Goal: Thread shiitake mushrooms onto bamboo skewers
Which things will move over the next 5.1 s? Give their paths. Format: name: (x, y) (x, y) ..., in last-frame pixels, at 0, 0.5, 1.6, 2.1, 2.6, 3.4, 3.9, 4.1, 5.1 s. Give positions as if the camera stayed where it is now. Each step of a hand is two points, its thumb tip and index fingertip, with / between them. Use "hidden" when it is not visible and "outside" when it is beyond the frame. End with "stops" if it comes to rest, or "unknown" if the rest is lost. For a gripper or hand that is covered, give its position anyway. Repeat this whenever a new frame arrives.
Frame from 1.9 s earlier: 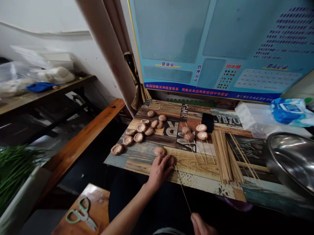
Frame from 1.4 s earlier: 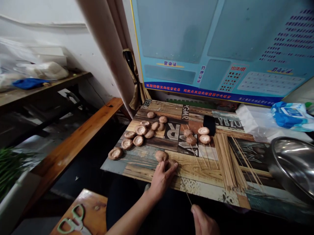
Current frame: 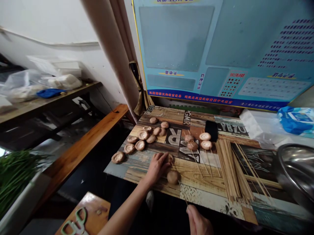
brown shiitake mushroom: (173, 177) (175, 174) (176, 171) (173, 168) (171, 168) (174, 167) stops
bamboo skewer: (181, 187) (183, 186) (178, 168) (174, 168) (176, 169) stops
bamboo skewer: hidden hidden hidden (245, 159) (250, 160) (186, 193) (185, 199) (185, 199) (183, 187)
left hand: (169, 163)/(169, 153) (176, 167)/(175, 154) (177, 167)/(174, 154) (173, 166)/(172, 154) (164, 169)/(164, 159) (169, 171)/(171, 160) (169, 171)/(173, 162) (169, 171)/(174, 162) (169, 171)/(176, 163)
right hand: (189, 210)/(184, 211) (189, 205)/(186, 203) (187, 183)/(180, 182) (250, 168)/(246, 170) (253, 166)/(255, 169) (194, 213)/(189, 207) (194, 224)/(189, 219) (193, 224)/(188, 220) (186, 198)/(181, 195)

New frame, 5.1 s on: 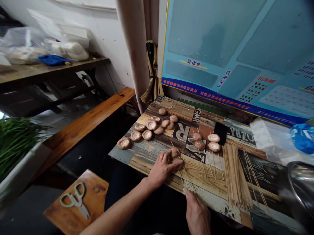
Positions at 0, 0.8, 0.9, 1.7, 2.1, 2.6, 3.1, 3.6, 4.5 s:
brown shiitake mushroom: (179, 163) (178, 163) (180, 161) (206, 140) stops
brown shiitake mushroom: (174, 153) (175, 152) (175, 150) (202, 132) stops
large shiitake mushroom: (124, 143) (124, 143) (124, 143) (150, 150) (164, 154) (164, 157) (165, 158) (164, 158) (170, 163)
bamboo skewer: (180, 164) (181, 164) (184, 163) (206, 151) hidden hidden hidden hidden hidden
bamboo skewer: (183, 183) (178, 167) (178, 165) (203, 152) hidden hidden hidden hidden hidden
bamboo skewer: hidden hidden hidden (253, 168) (226, 173) (185, 181) (173, 182) (171, 176) (174, 167)
right hand: (191, 196)/(183, 191) (183, 178)/(177, 177) (191, 177)/(184, 176) (254, 174)/(248, 175) unknown

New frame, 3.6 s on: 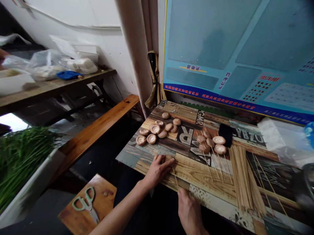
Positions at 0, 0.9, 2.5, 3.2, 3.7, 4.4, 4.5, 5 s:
large shiitake mushroom: (168, 162) (174, 167) stops
shiitake mushroom: (152, 139) (150, 142) (166, 155) (169, 155) stops
bamboo skewer: (176, 180) (179, 171) (180, 177) (176, 170) (179, 174) (183, 180) (183, 180) (184, 183)
bamboo skewer: hidden hidden hidden hidden (268, 175) (269, 174) (268, 172) (181, 192)
left hand: (169, 167)/(174, 159) (158, 143)/(156, 145) (176, 167)/(173, 151) (175, 165)/(172, 152) unknown
right hand: (182, 190)/(177, 195) (186, 181)/(181, 185) (188, 188)/(184, 193) (184, 178)/(178, 180) (272, 183)/(265, 184) (268, 178)/(269, 184) (263, 180)/(261, 183) (190, 211)/(188, 217)

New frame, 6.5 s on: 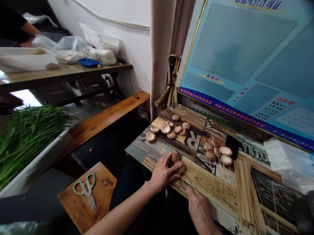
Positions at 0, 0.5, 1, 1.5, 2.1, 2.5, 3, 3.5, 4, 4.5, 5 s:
large shiitake mushroom: (180, 168) (180, 168) (181, 168) (180, 168) (223, 150) stops
shiitake mushroom: (174, 157) (175, 157) (175, 157) (173, 156) (219, 142) stops
shiitake mushroom: (151, 137) (151, 137) (151, 137) (151, 137) (151, 135) (157, 141) (173, 161) (174, 162) (173, 163) (172, 162) (175, 173)
shiitake mushroom: (155, 129) (155, 129) (155, 129) (155, 129) (155, 129) (155, 129) (155, 129) (155, 129) (155, 129) (155, 131) (165, 152)
bamboo skewer: (187, 180) (186, 177) (188, 177) (189, 177) (233, 163) hidden hidden hidden hidden hidden hidden
bamboo skewer: (184, 181) (180, 173) (181, 176) (183, 176) (228, 165) hidden hidden hidden hidden hidden hidden
bamboo skewer: hidden hidden hidden hidden hidden (274, 198) (222, 177) (182, 184) (178, 177) (176, 167) (181, 178)
left hand: (178, 175)/(181, 163) (178, 174)/(181, 163) (178, 174)/(181, 163) (177, 173)/(179, 161) (160, 142)/(158, 134) (162, 143)/(159, 142) (171, 163)/(172, 153) (173, 167)/(175, 156) (174, 166)/(179, 160) (162, 143)/(163, 136) (166, 148)/(165, 148)
right hand: (194, 193)/(185, 191) (185, 179)/(179, 180) (188, 183)/(182, 186) (191, 182)/(186, 185) (243, 167)/(238, 167) (279, 207)/(274, 208) (230, 197)/(224, 192) (190, 200)/(184, 202) (185, 190)/(179, 192) (182, 174)/(177, 174) (187, 186)/(182, 189)

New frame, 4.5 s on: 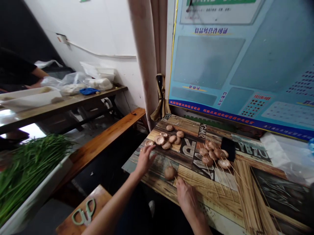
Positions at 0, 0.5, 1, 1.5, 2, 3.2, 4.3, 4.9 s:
shiitake mushroom: (170, 173) (174, 184) (169, 181) (167, 175) (168, 174) (169, 176) (170, 173) (169, 173)
shiitake mushroom: (150, 144) (162, 164) (162, 163) (161, 162) (161, 164) (165, 164) stops
bamboo skewer: (174, 177) (180, 188) (173, 181) (171, 177) (177, 181) (178, 183) (181, 187) (180, 186)
bamboo skewer: hidden hidden hidden hidden hidden (259, 184) (181, 197) (177, 192)
left hand: (157, 155)/(157, 147) (161, 159)/(162, 159) (163, 168)/(164, 158) (164, 165)/(168, 160) (171, 174)/(169, 160) (159, 164)/(159, 157) (165, 179)/(170, 170) (166, 178)/(171, 170)
right hand: (181, 184)/(176, 185) (187, 196)/(182, 201) (183, 191)/(176, 194) (181, 185)/(174, 187) (185, 187)/(180, 191) (267, 190)/(262, 192) (191, 216)/(186, 212) (186, 204)/(179, 203)

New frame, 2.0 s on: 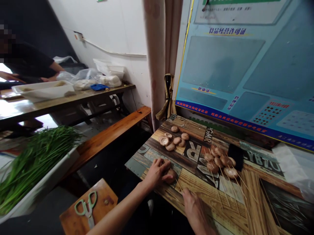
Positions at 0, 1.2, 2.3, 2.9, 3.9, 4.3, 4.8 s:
shiitake mushroom: (170, 176) (171, 178) (172, 176) (171, 175) (170, 175) (170, 177) (214, 158)
shiitake mushroom: (163, 166) (167, 166) (167, 166) (167, 165) (166, 165) (166, 166) (209, 149)
bamboo skewer: (179, 185) (179, 187) (182, 192) (181, 190) (180, 186) (179, 186) (219, 169)
bamboo skewer: hidden (268, 199) (181, 201) (177, 196) (176, 191) (173, 184) (214, 172)
left hand: (173, 177)/(171, 162) (162, 165)/(161, 157) (166, 182)/(172, 173) (168, 181)/(173, 173) (168, 182)/(173, 173) (166, 181)/(172, 173) (162, 171)/(167, 162)
right hand: (186, 192)/(181, 195) (277, 207)/(271, 207) (192, 224)/(186, 219) (187, 211)/(179, 208) (182, 200)/(176, 201) (178, 191)/(172, 191) (221, 165)/(216, 168)

